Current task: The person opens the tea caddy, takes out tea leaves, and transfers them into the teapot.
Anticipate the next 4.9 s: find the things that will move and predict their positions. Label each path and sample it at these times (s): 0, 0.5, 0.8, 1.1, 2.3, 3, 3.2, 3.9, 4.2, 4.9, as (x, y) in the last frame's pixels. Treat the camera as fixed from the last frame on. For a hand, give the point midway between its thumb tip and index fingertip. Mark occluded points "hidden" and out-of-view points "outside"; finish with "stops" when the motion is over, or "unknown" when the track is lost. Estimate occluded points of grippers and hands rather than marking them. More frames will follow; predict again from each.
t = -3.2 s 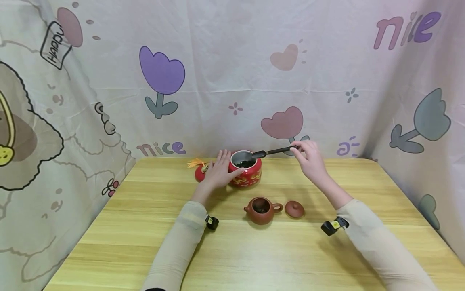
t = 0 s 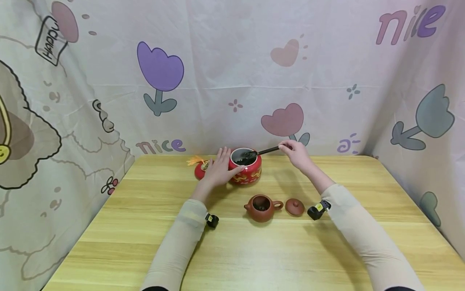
black tea scoop: (267, 151) (270, 149) (271, 151) (274, 157) (284, 191) (284, 192) (284, 192) (284, 193) (288, 191) (324, 174)
right hand: (276, 146) (280, 145) (283, 145) (287, 150) (296, 186) (293, 191) (292, 192) (294, 194) (301, 192) (338, 179)

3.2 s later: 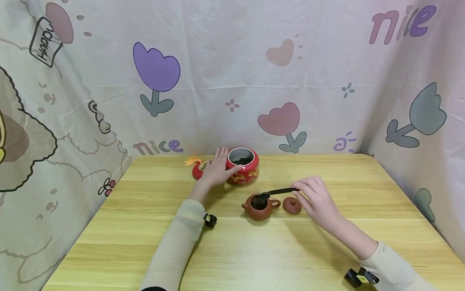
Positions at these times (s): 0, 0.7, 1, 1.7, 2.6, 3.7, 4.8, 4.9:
black tea scoop: (280, 191) (281, 192) (285, 189) (320, 172) (336, 170) (337, 185) stops
right hand: (289, 190) (291, 192) (297, 191) (334, 177) (349, 176) (349, 199) (342, 178) (340, 178)

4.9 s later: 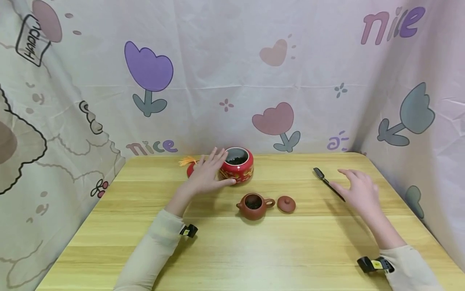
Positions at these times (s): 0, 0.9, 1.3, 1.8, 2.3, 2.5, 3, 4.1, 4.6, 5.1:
brown clay teapot lid: (286, 205) (286, 205) (286, 205) (286, 204) (287, 202) (287, 197) (280, 189) (255, 196) (253, 200) (253, 201)
left hand: (227, 167) (246, 199) (245, 203) (245, 203) unknown
right hand: (333, 177) (296, 188) (286, 200) (284, 203) (285, 201) (286, 197) (278, 188) (251, 195) (249, 200) (248, 202)

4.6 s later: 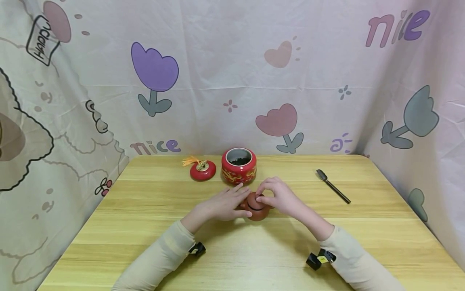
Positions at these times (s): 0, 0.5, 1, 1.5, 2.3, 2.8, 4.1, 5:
red tea caddy lid with gold tassel: (203, 170) (203, 170) (203, 170) (203, 170) (203, 170) (203, 170) (205, 170) (206, 160)
right hand: (252, 200) (252, 202) (254, 199) (265, 188) (261, 160) (248, 158) (242, 158) (242, 159)

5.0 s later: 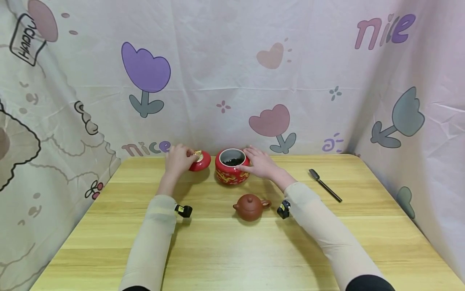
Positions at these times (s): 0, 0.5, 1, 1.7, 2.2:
red tea caddy lid with gold tassel: (199, 161) (205, 154) (218, 150) (233, 153) (234, 155)
left hand: (189, 157) (196, 149) (210, 145) (224, 147) (227, 149)

